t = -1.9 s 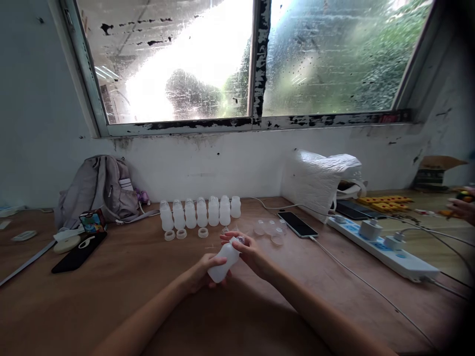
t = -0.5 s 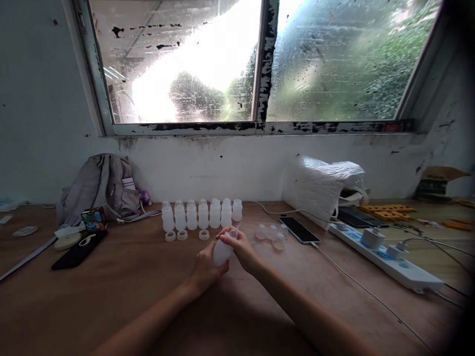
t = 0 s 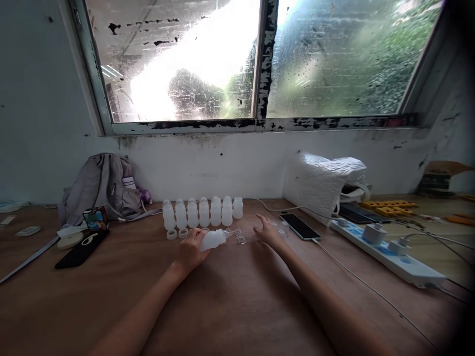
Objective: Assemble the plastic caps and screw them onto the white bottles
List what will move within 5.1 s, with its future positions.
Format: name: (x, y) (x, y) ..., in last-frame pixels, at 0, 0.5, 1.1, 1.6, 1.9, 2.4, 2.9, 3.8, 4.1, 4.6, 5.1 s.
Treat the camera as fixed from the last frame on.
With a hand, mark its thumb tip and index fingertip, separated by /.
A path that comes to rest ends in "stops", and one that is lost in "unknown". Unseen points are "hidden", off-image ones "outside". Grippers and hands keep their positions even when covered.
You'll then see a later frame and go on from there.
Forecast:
white plastic bottle: (212, 239) (212, 239) (211, 241) (212, 244) (210, 247) (212, 248) (222, 239) (238, 212) stops
clear dome cap: (259, 226) (257, 224) (230, 232) (229, 238) (228, 245) (230, 244) (237, 230) (238, 200) stops
white screw ring: (205, 230) (205, 230) (205, 230) (205, 230) (205, 230) (205, 230) (205, 230) (205, 230) (205, 230) (204, 234) (223, 243)
clear silicone teat: (241, 240) (241, 240) (241, 240) (241, 240) (241, 240) (241, 240) (241, 240) (241, 240) (241, 240) (237, 240) (228, 239)
left hand: (209, 247)/(208, 233) (212, 249)/(208, 233) (211, 249)/(209, 234) (212, 253)/(211, 236) (209, 255)/(210, 239) (212, 256)/(212, 240) (219, 251)/(217, 231) (199, 243)/(195, 231) (203, 244)/(201, 230) (210, 238)/(208, 237) (229, 254)/(227, 249)
right hand: (256, 227)/(255, 216) (252, 222)/(253, 216) (236, 227)/(232, 228) (233, 231)/(232, 238) (229, 237)/(231, 244) (230, 235)/(230, 241) (222, 240)/(220, 236) (236, 219)/(240, 212) (241, 231)/(240, 231) (234, 239)/(235, 242) (228, 237)/(224, 233)

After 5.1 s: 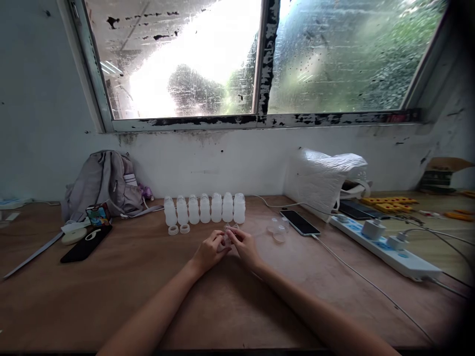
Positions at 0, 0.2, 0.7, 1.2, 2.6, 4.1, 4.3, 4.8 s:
left hand: (229, 249)/(228, 243) (229, 245)/(225, 242) (230, 246)/(222, 238) (227, 241)/(225, 228) (221, 243)/(224, 234) (223, 236)/(223, 238) (222, 236)/(222, 240) (221, 239)/(222, 243)
right hand: (229, 232)/(225, 228) (236, 227)/(233, 224) (235, 231)/(229, 238) (233, 233)/(235, 232) (225, 238)/(224, 237) (225, 237)/(224, 240) (224, 238)/(222, 241) (225, 239)/(225, 246)

